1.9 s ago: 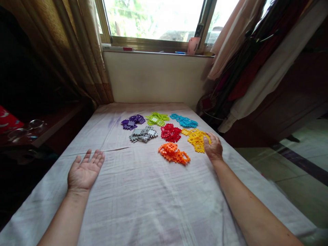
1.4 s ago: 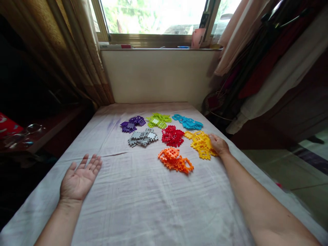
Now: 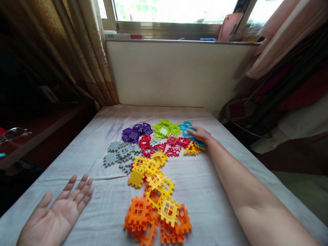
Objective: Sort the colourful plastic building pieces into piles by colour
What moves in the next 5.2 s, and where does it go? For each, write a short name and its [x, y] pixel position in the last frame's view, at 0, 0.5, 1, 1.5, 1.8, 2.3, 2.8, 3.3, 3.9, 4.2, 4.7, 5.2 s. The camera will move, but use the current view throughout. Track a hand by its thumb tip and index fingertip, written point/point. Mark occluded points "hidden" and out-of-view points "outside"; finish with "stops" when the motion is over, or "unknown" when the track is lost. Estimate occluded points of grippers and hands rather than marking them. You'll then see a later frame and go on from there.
bunch of orange building pieces: [156, 222] [156, 222] [156, 222] [156, 222] [156, 222] [156, 222] [156, 222] [156, 222] [129, 235] [124, 234] [125, 225] outside
bunch of yellow building pieces: [155, 181] [155, 181] [155, 181] [155, 181] [155, 181] [155, 181] [155, 181] [129, 203] [129, 197] hidden hidden hidden
bunch of blue building pieces: hidden [155, 165] [164, 177] [164, 177] [164, 177] [164, 177] [173, 174] [130, 189] [142, 185] hidden hidden hidden
bunch of green building pieces: [167, 129] [167, 129] [153, 133] [131, 149] [134, 155] [134, 155] [134, 155] [134, 155] [134, 155] hidden hidden hidden
mixed heap of colourful building pieces: hidden hidden hidden hidden hidden hidden hidden hidden hidden [125, 184] [130, 179] [114, 184]
left hand: [61, 193]/[72, 178] [60, 191]/[74, 177] [58, 192]/[76, 177] [57, 191]/[76, 176] [57, 191]/[76, 177] [59, 190]/[77, 175] [57, 190]/[76, 178] [57, 191]/[75, 181] [56, 195]/[78, 181] [58, 195]/[80, 181] [64, 192]/[84, 178] [67, 197]/[90, 179]

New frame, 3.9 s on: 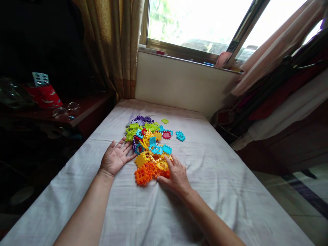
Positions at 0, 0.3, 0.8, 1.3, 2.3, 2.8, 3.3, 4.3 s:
bunch of orange building pieces: [151, 173] [151, 168] [151, 165] [151, 173] [151, 173] [151, 173] [151, 173] hidden
left hand: [117, 140]/[125, 137] [119, 140]/[126, 137] [120, 140]/[127, 137] [122, 142]/[129, 139] [130, 144]/[127, 137] [132, 146]/[131, 139] [133, 149]/[130, 140] [163, 165]/[161, 155]
right hand: [158, 178]/[162, 157] [151, 140]/[152, 132] [153, 157]/[159, 140] [143, 121]/[145, 116] [162, 168]/[163, 147] [161, 151]/[158, 148] [180, 153]/[175, 154] [182, 157]/[177, 158]

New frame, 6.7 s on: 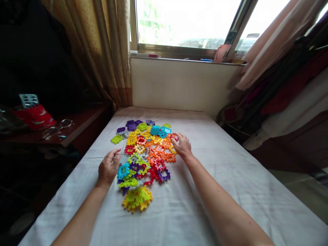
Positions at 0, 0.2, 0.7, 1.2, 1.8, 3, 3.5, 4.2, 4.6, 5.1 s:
purple frame piece: [163, 174] [163, 174] [163, 174] [163, 174] [168, 186] [176, 175] [176, 175] [176, 175] [178, 176] [157, 201]
left hand: [117, 153]/[120, 150] [117, 136]/[116, 133] [138, 122]/[135, 123] [143, 134]/[141, 131] [136, 211]/[139, 179] [117, 176]/[117, 170] [118, 176]/[117, 170] [117, 176]/[118, 168] [120, 177]/[122, 170] [122, 177]/[122, 166]
right hand: [171, 138]/[173, 133] [183, 138]/[186, 135] [166, 127]/[168, 126] [155, 136]/[155, 128] [164, 191]/[162, 172] [183, 171]/[180, 165] [185, 173]/[180, 168] [175, 180]/[173, 168] [174, 180]/[176, 169] [155, 207]/[154, 189]

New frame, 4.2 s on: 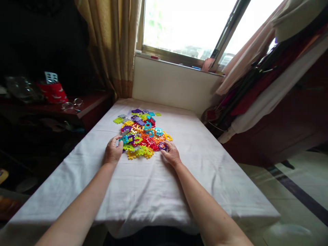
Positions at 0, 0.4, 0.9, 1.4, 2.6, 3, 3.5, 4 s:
purple frame piece: [162, 146] [164, 145] [148, 153] stops
left hand: [120, 141]/[121, 137] [123, 142]/[123, 139] [124, 142]/[123, 137] [124, 140]/[123, 138] [123, 131]/[122, 131] stops
right hand: [161, 150]/[161, 143] [161, 148]/[163, 142] [146, 161]/[146, 150] [163, 145]/[161, 142] [159, 137]/[158, 135] [162, 146]/[161, 139] [163, 145]/[162, 140] [169, 139]/[167, 142]

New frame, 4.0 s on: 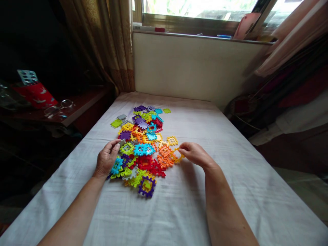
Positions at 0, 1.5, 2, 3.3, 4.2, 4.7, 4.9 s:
yellow open frame piece: [177, 156] [200, 150] [200, 150] [200, 150] [200, 150] [200, 150] hidden
yellow square frame piece: [172, 141] [172, 141] [172, 141] [176, 145] [196, 144] [204, 148] [204, 148]
yellow window piece: [163, 146] [163, 146] [163, 146] [163, 146] [163, 146] [164, 146] [178, 142]
right hand: [181, 150]/[179, 154] [163, 158]/[165, 157] [193, 148]/[197, 144] [175, 147]/[175, 147] [192, 143]/[190, 142] [165, 152]/[163, 148] [179, 147]/[179, 142]

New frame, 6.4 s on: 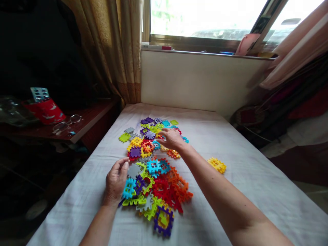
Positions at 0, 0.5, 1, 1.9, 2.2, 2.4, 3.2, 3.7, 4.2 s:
yellow arch frame piece: hidden hidden hidden [189, 159] [189, 159] [189, 159] [189, 159] [201, 170] [218, 157]
right hand: [156, 141]/[156, 136] [143, 152]/[149, 150] [149, 141]/[152, 134] [150, 143]/[151, 143] [165, 152]/[164, 152] [186, 156]/[183, 153] [154, 189]/[150, 170] [193, 175]/[192, 164] [208, 160]/[210, 153]

